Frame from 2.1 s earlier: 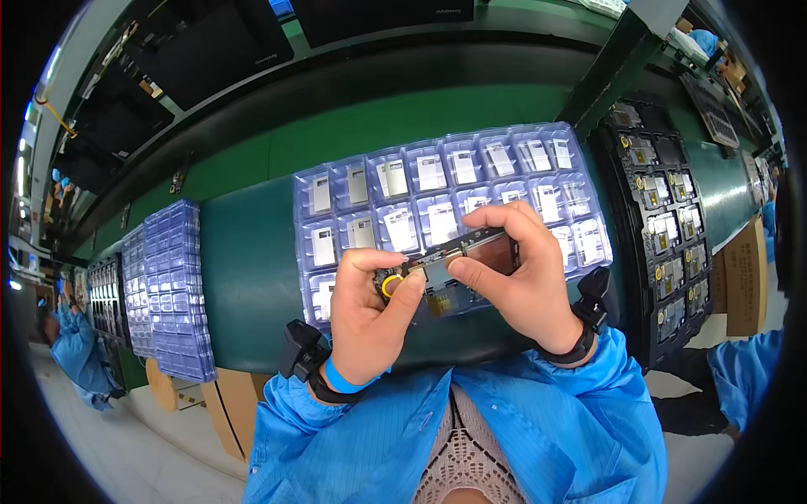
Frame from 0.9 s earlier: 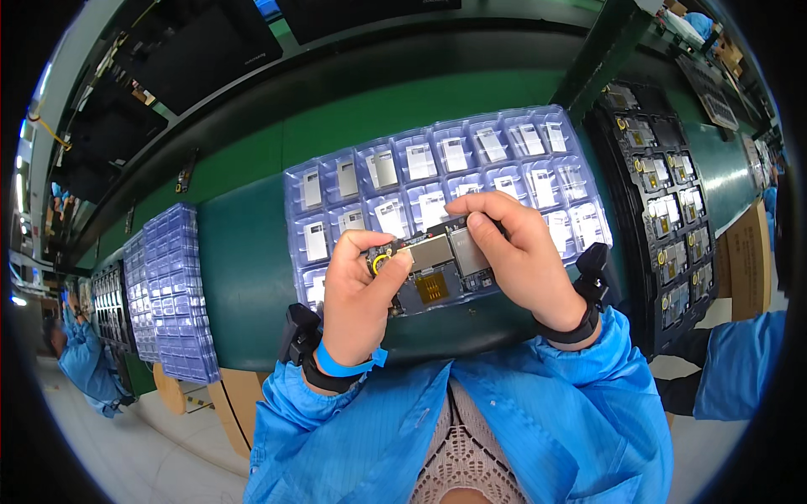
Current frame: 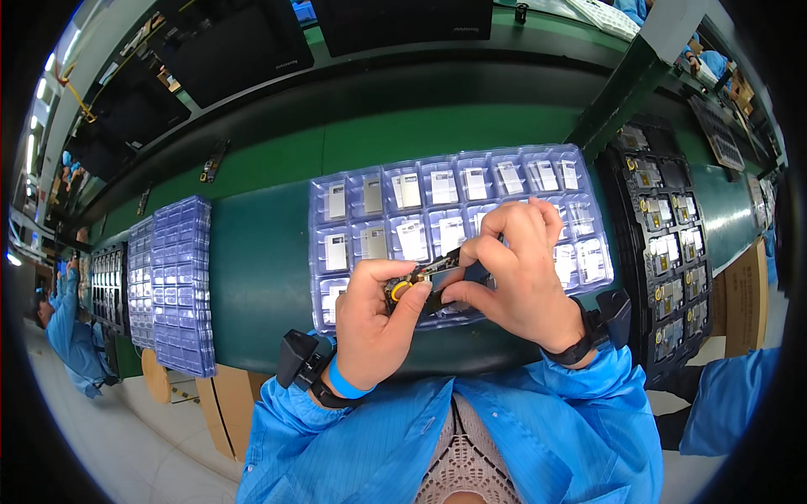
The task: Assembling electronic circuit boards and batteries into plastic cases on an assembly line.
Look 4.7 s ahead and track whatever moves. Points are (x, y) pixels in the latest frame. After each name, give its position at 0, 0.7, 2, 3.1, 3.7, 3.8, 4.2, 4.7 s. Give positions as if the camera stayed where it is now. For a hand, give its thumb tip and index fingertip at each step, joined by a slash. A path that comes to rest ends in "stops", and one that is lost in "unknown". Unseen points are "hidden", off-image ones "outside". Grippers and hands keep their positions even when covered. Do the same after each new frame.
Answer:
circuit board with yellow-ringed coin battery: (444, 273) (446, 277) (449, 282) (448, 278) (448, 260) (450, 258) (425, 272) (653, 145)
left hand: (421, 291)/(406, 268) (425, 285)/(407, 263) (424, 292)/(404, 275) (424, 271)/(411, 252) (412, 260)/(403, 243) (395, 250)/(396, 237) (389, 266)/(369, 248) (244, 161)/(240, 161)
right hand: (463, 291)/(473, 260) (465, 269)/(475, 258) (465, 272)/(472, 251) (467, 265)/(473, 243) (505, 231)/(495, 207) (501, 238)/(489, 214) (475, 259)/(468, 229) (694, 177)/(692, 156)

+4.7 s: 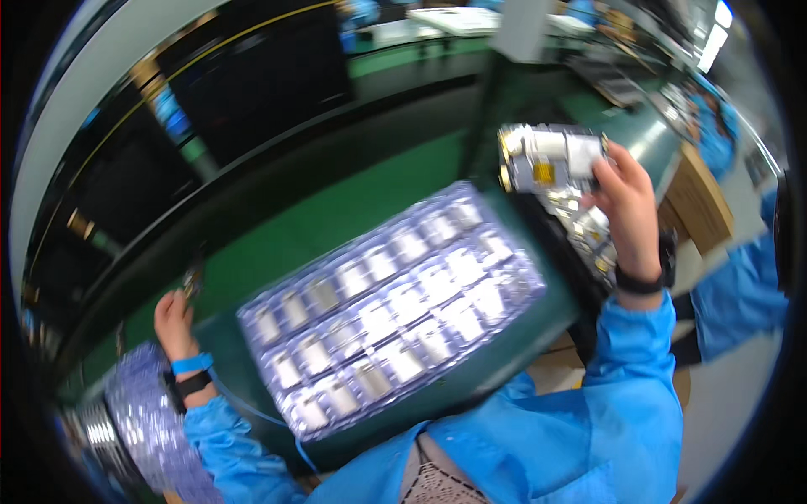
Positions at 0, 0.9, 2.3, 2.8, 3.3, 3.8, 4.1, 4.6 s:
circuit board with yellow-ringed coin battery: (552, 159) (613, 151) (585, 160) stops
circuit board with yellow-ringed coin battery: (192, 282) (203, 257) (283, 359) (283, 376) (368, 373) (383, 369) (385, 368) (388, 363)
small metal shield cover: hidden hidden hidden (414, 357) (403, 344) (393, 355) stops
left hand: (180, 290)/(176, 290) (196, 270)/(176, 262) (241, 372)/(235, 342) (259, 381)/(256, 354) (350, 378)/(341, 344) (373, 379)/(363, 345) (377, 380)/(364, 346) (380, 378)/(366, 346)
right hand: (604, 165)/(597, 143) (633, 140)/(631, 139) (442, 295)/(443, 281) (425, 364)/(411, 342) (418, 355)/(398, 338) (401, 347)/(399, 335) stops

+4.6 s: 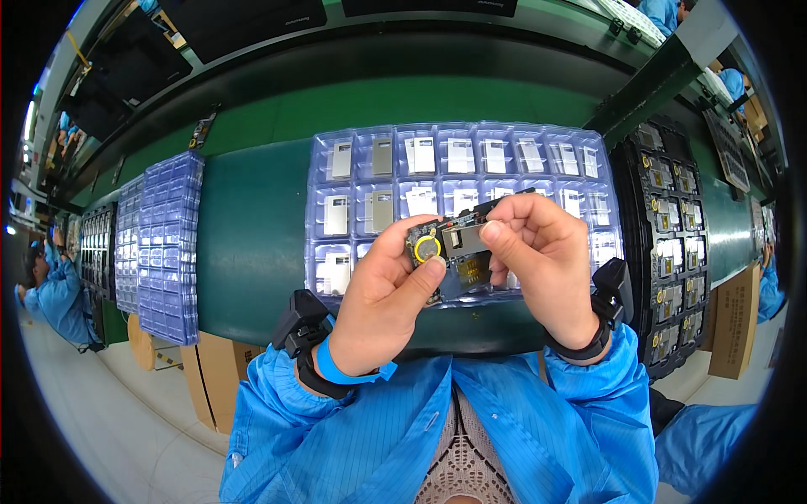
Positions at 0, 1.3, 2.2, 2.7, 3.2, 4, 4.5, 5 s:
left hand: (442, 263)/(440, 221) (440, 252)/(431, 230) (430, 247)/(421, 230) (429, 249)/(414, 233) (431, 249)/(418, 234) (435, 254)/(422, 239) (435, 255)/(424, 242) (434, 249)/(418, 231)
right hand: (488, 228)/(488, 224) (477, 241)/(488, 235) (492, 249)/(514, 218) (490, 253)/(496, 220) (490, 246)/(497, 229) (490, 241)/(498, 230) (487, 232)/(503, 210) (486, 240)/(504, 211)

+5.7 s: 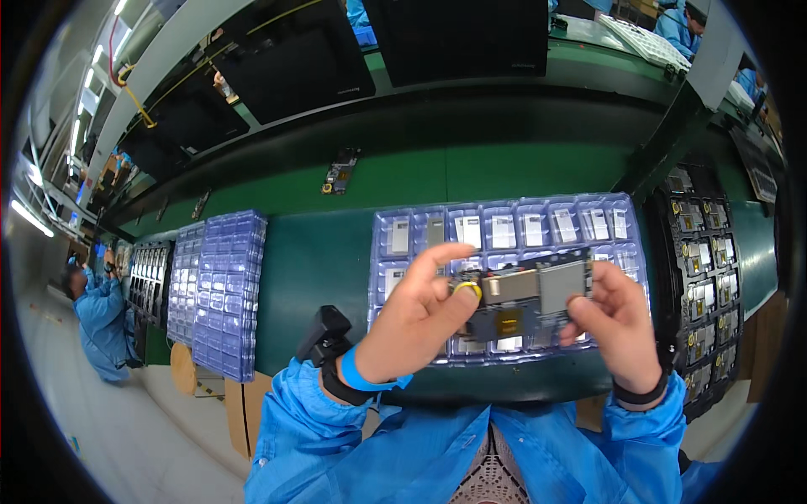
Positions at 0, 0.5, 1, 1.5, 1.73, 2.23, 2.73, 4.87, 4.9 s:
circuit board with yellow-ringed coin battery: (523, 297) (766, 200) (706, 178) (695, 179) (702, 179) stops
circuit board with yellow-ringed coin battery: (340, 171) (340, 171) (354, 165) (340, 168) (312, 188) (300, 219) (299, 241) (356, 248) (354, 249)
small metal shield cover: (511, 287) (762, 190) hidden hidden hidden hidden hidden hidden hidden
left hand: (464, 287)/(464, 253) (323, 172)/(313, 174) (331, 176)/(315, 176) (303, 183)/(294, 185) (278, 207)/(275, 207) (279, 239)/(281, 226) (273, 253)/(282, 242) (305, 233)/(312, 223) (305, 233)/(312, 224)

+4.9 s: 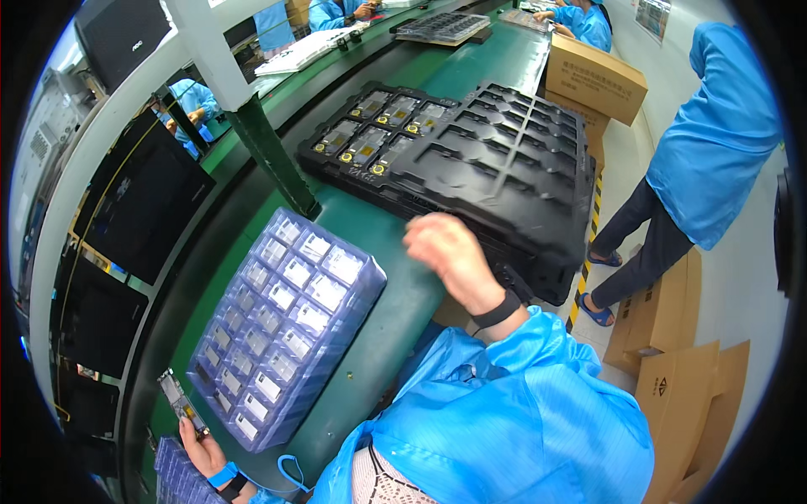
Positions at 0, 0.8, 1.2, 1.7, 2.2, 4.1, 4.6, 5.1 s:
circuit board with yellow-ringed coin battery: (183, 402) (191, 405) (190, 407) (189, 428) (183, 431) (237, 367) (247, 368) (248, 368)
small metal shield cover: hidden hidden hidden hidden hidden (230, 334) (243, 347) (243, 361)
black plastic compartment tray: (502, 164) (501, 178) (465, 125) (423, 158) (417, 166) (368, 188) stops
left hand: (181, 421)/(181, 413) (190, 421)/(190, 415) (191, 423)/(190, 417) (192, 443)/(191, 438) (192, 453)/(187, 441) (237, 384)/(231, 367) (244, 385)/(235, 368) (245, 385)/(233, 367)
right hand: (441, 238)/(434, 227) (586, 154)/(584, 164) (545, 143)/(537, 146) (404, 210)/(393, 219) (430, 212)/(415, 190) (235, 340)/(227, 329) (248, 344)/(246, 338) (243, 351)/(244, 348)

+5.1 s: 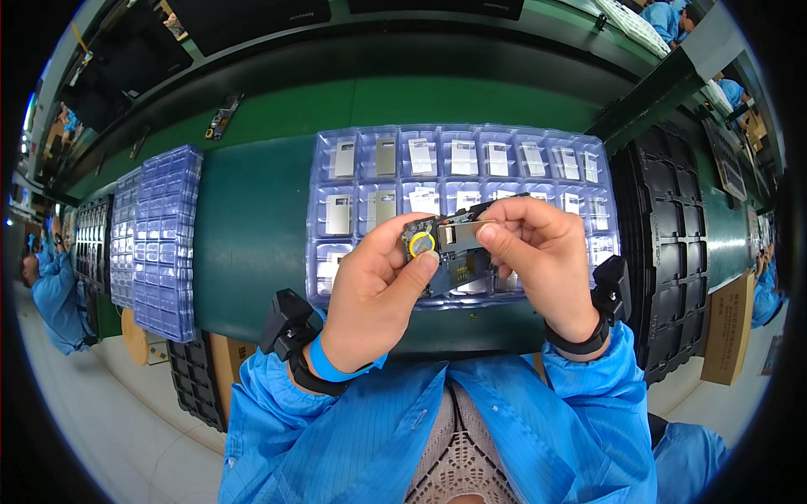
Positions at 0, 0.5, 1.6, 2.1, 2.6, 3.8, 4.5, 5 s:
circuit board with yellow-ringed coin battery: (460, 247) (462, 250) (465, 240) (462, 243) (467, 250) (530, 204) (663, 154) (640, 141)
circuit board with yellow-ringed coin battery: (223, 117) (223, 117) (223, 117) (223, 117) (223, 117) (223, 117) (292, 102) (300, 101)
small metal shield cover: (464, 234) (466, 239) (465, 243) (462, 246) (459, 248) (523, 193) (663, 147) hidden
left hand: (432, 259)/(430, 216) (437, 260)/(436, 221) (443, 252)/(435, 228) (438, 255)/(429, 237) (429, 253)/(419, 237) (403, 189)/(399, 149) (285, 114)/(260, 109) (296, 118)/(263, 116)
right hand: (486, 231)/(482, 223) (487, 232)/(484, 227) (480, 236)/(484, 226) (481, 246)/(502, 222) (482, 246)/(508, 195) (594, 208)/(590, 174) (688, 160)/(685, 155) (658, 142)/(660, 141)

